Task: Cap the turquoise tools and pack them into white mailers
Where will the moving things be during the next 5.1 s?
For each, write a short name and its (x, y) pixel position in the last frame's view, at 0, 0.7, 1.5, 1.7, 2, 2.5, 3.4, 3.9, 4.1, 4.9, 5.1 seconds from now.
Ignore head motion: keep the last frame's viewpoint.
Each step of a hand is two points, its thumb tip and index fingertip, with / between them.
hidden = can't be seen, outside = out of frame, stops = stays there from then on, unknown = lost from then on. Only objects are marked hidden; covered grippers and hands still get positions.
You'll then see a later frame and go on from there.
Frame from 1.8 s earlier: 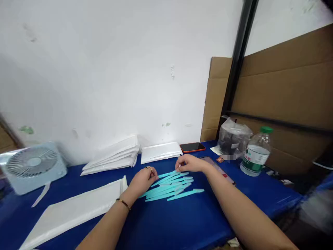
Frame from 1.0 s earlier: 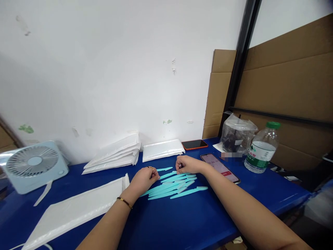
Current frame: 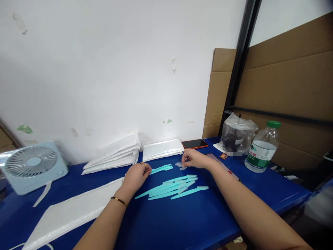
turquoise plastic tool: (175, 180) (166, 172) hidden hidden hidden hidden hidden hidden hidden hidden hidden
turquoise plastic tool: hidden hidden (171, 175) (155, 171) hidden hidden hidden hidden hidden hidden hidden
turquoise plastic tool: hidden (154, 188) (154, 188) (154, 188) (160, 183) (159, 175) hidden hidden hidden hidden hidden
turquoise plastic tool: hidden hidden hidden (165, 189) (165, 189) (165, 189) (170, 190) (162, 174) hidden hidden hidden
turquoise plastic tool: hidden hidden hidden (167, 195) (167, 195) (167, 195) (167, 195) (167, 195) (167, 195) (170, 195) (171, 188)
left hand: (150, 171)/(151, 172) (154, 173)/(154, 177) (161, 178)/(160, 182) (153, 174)/(151, 171) (159, 184)/(155, 185) (162, 177)/(160, 175) (167, 186)/(163, 183) (156, 175)/(156, 177) (162, 179)/(159, 175) (166, 191)/(163, 186) (167, 190)/(164, 191)
right hand: (184, 166)/(184, 165) (180, 170)/(181, 169) (186, 173)/(185, 172) (185, 166)/(184, 165) (177, 178)/(175, 175) (181, 168)/(181, 167) (186, 190)/(183, 183) (181, 168)/(183, 168) (190, 181)/(188, 174) (183, 174)/(182, 174) (183, 187)/(182, 183)

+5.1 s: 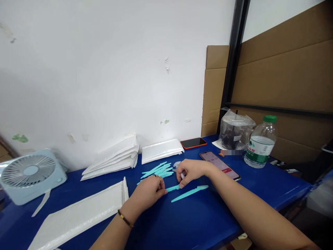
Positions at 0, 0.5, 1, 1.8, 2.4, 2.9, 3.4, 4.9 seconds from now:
turquoise plastic tool: (190, 193) (190, 193) (169, 173) (160, 157) (161, 157) (165, 171) (174, 193) (174, 193)
turquoise plastic tool: hidden hidden hidden hidden hidden hidden (161, 177) (168, 186)
clear plastic cap: (203, 187) (203, 187) (179, 169) (177, 150) (177, 152) (178, 168) (189, 190) (189, 190)
left hand: (167, 192)/(164, 193) (173, 192)/(170, 182) (160, 176)/(160, 179) (145, 166)/(147, 166) (145, 165)/(147, 165) (155, 175)/(156, 176) (157, 182)/(157, 178) (161, 187)/(161, 193)
right hand: (183, 188)/(181, 184) (186, 173)/(187, 170) (182, 172)/(182, 172) (180, 148)/(179, 148) (180, 149)/(180, 151) (177, 166)/(179, 170) (179, 176)/(179, 174) (180, 180)/(177, 183)

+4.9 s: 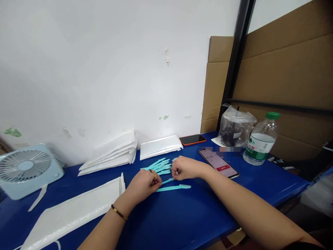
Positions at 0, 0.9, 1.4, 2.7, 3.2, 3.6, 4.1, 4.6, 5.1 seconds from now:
turquoise plastic tool: (166, 182) (166, 189) stops
left hand: (159, 183)/(159, 189) (160, 181)/(157, 183) (161, 181)/(161, 183) (160, 182)/(164, 180) (160, 181)/(164, 180) (160, 182)/(164, 179) (162, 184)/(166, 181) (159, 180)/(162, 183) (160, 179)/(164, 180)
right hand: (178, 176)/(175, 179) (184, 176)/(182, 173) (185, 178)/(184, 175) (184, 173)/(185, 172) (185, 174)/(184, 174) (187, 174)/(185, 174) (183, 172)/(182, 173) (183, 178)/(182, 177) (181, 169)/(179, 171)

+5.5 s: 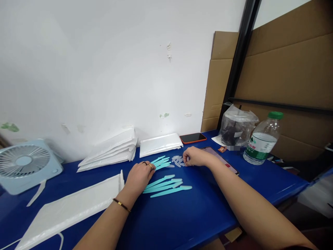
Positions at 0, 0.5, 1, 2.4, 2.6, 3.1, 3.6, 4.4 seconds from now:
left hand: (154, 170)/(155, 171) (152, 165)/(153, 169) (154, 166)/(154, 174) (150, 174)/(148, 177) (147, 175)/(145, 177) (151, 176)/(149, 177) (153, 169)/(153, 166) (148, 163)/(149, 165)
right hand: (187, 165)/(186, 165) (178, 156)/(177, 157) (172, 164)/(171, 168) (173, 175)/(172, 172) (175, 176)/(174, 174) (176, 167)/(176, 168) (177, 158)/(175, 159) (171, 158)/(171, 159)

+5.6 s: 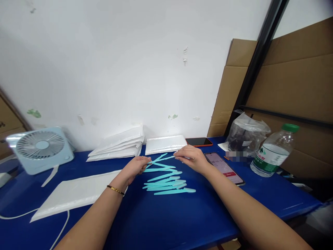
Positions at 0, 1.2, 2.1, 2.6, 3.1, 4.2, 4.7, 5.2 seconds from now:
clear plastic cap: hidden hidden hidden hidden hidden (186, 156) (185, 158) (178, 155)
left hand: (153, 158)/(148, 165) (156, 165)/(155, 169) (157, 170)/(157, 170) (159, 173)/(159, 174) (161, 173)/(160, 170) (159, 167)/(163, 164) (161, 165)/(159, 169) (157, 160)/(159, 163)
right hand: (177, 159)/(173, 157) (183, 162)/(181, 162) (190, 156)/(190, 157) (193, 165)/(190, 163) (195, 158)/(189, 157) (187, 152)/(186, 153) (188, 159)/(184, 155) (180, 157)/(179, 157)

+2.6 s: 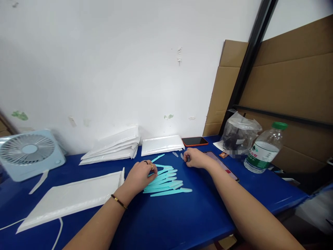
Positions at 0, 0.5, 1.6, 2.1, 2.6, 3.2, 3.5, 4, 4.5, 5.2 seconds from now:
turquoise plastic tool: (157, 158) (157, 158) (157, 158) (157, 158) (157, 158) (157, 158) (159, 159) (162, 162) (164, 162) (166, 164)
clear plastic cap: hidden hidden (182, 155) (181, 158) (174, 155) (171, 161) hidden hidden hidden hidden
clear plastic cap: (175, 154) (175, 154) (175, 154) (175, 154) (174, 154) (173, 155) (172, 155) (174, 158) (173, 160) (171, 162)
left hand: (156, 174)/(156, 175) (157, 174)/(156, 171) (156, 167)/(159, 164) (158, 165)/(156, 170) (153, 161)/(155, 164) (155, 161)/(157, 164) (157, 165)/(158, 165) (156, 168)/(157, 164) (157, 167)/(158, 164) (159, 170)/(161, 165)
right hand: (189, 164)/(187, 162) (191, 158)/(186, 157) (183, 152)/(182, 153) (185, 158)/(180, 155) (177, 157)/(176, 157) (170, 163)/(167, 163) (174, 157)/(173, 161) (176, 156)/(176, 159) (174, 158)/(171, 160) (173, 161)/(171, 161)

